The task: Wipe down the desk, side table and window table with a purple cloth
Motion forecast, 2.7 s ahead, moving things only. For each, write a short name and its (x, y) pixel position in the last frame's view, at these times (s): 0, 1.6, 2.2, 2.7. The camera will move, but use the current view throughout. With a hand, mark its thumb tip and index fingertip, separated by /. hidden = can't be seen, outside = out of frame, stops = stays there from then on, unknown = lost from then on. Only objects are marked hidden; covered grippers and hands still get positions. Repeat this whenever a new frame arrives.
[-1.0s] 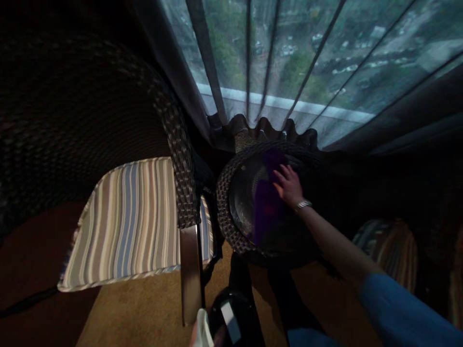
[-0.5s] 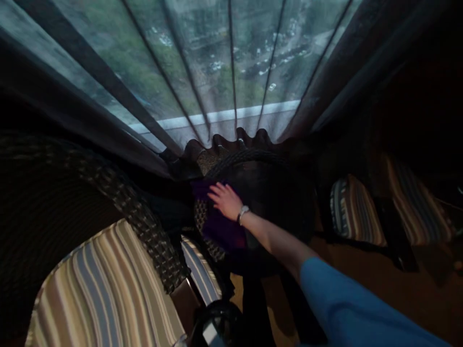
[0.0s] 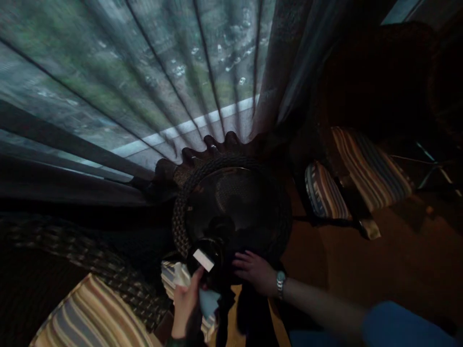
purple cloth: (250, 248) (239, 222) (233, 241) (233, 241)
small white matchbox: hidden (197, 206) (195, 217) (217, 194)
crumpled white tissue: hidden (189, 222) (175, 240) (190, 236)
right hand: (248, 275)/(236, 269) (252, 227)/(243, 211) (198, 225)/(201, 215) (220, 196)/(218, 192)

